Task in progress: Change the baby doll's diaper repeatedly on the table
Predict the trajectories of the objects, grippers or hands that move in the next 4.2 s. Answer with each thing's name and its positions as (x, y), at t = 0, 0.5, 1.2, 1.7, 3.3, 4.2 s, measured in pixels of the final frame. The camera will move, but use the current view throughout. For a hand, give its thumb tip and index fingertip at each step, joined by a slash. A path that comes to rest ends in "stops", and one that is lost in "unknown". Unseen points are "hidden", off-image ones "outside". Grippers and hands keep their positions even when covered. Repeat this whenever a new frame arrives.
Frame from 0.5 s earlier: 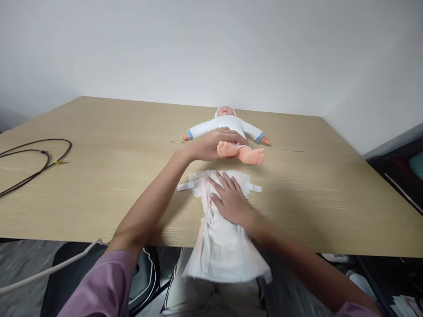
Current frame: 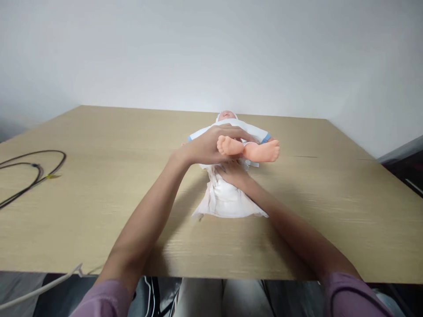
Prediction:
baby doll in white outfit: (229, 132) (228, 132) (232, 149) (230, 148) (230, 168) (230, 168)
white disposable diaper: (228, 189) (226, 184) (233, 192) (233, 192) (227, 146) (232, 173)
left hand: (239, 155)/(255, 147) (238, 154)/(253, 145) (239, 187)/(254, 178) (204, 188)/(218, 183) (221, 131)/(221, 139) (226, 147)/(226, 145)
right hand: (217, 168)/(215, 163) (233, 165)/(225, 161) (249, 185)/(248, 164) (258, 180)/(247, 183) unknown

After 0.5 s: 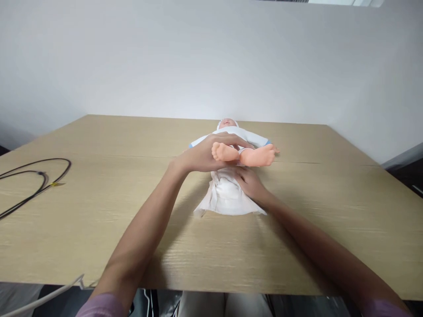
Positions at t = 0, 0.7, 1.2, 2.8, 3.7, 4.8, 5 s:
baby doll in white outfit: (229, 139) (232, 155) (230, 153) (228, 175) stops
white disposable diaper: (227, 190) (235, 200) (235, 200) (228, 152) (233, 181) (234, 186) (233, 184)
left hand: (239, 161)/(254, 152) (240, 194)/(255, 185) (205, 194)/(220, 190) (222, 137)/(222, 145) (227, 154)/(228, 151) (254, 182)/(255, 160) (253, 183)/(255, 158)
right hand: (234, 171)/(227, 166) (251, 191)/(250, 171) (260, 186)/(248, 189) unknown

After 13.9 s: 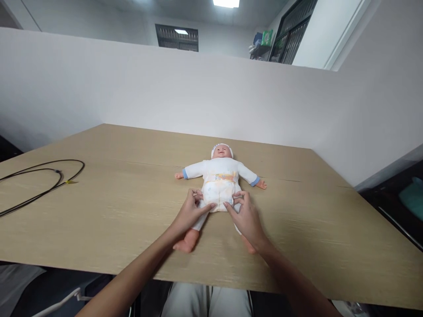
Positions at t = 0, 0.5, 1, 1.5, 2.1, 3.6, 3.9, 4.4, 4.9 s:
left hand: (213, 203)/(203, 196) (215, 205)/(212, 202) (215, 201)/(216, 197) (216, 200)/(216, 200) (215, 198)/(216, 196) (213, 207)/(216, 197) (216, 216)/(216, 195) (215, 210)/(213, 204) (211, 209)/(216, 201)
right hand: (226, 202)/(235, 198) (226, 202)/(237, 199) (225, 204)/(230, 203) (225, 200)/(227, 205) (224, 201)/(222, 197) (225, 211)/(226, 204) (225, 211)/(229, 207) (225, 211)/(230, 208) (227, 204)/(227, 200)

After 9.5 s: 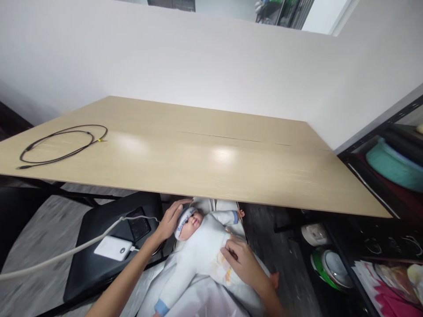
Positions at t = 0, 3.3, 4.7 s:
left hand: (183, 206)/(191, 203) (175, 214)/(181, 216) (178, 236)/(175, 220)
right hand: (222, 248)/(232, 260) (190, 228)/(187, 210) (225, 233)/(220, 225)

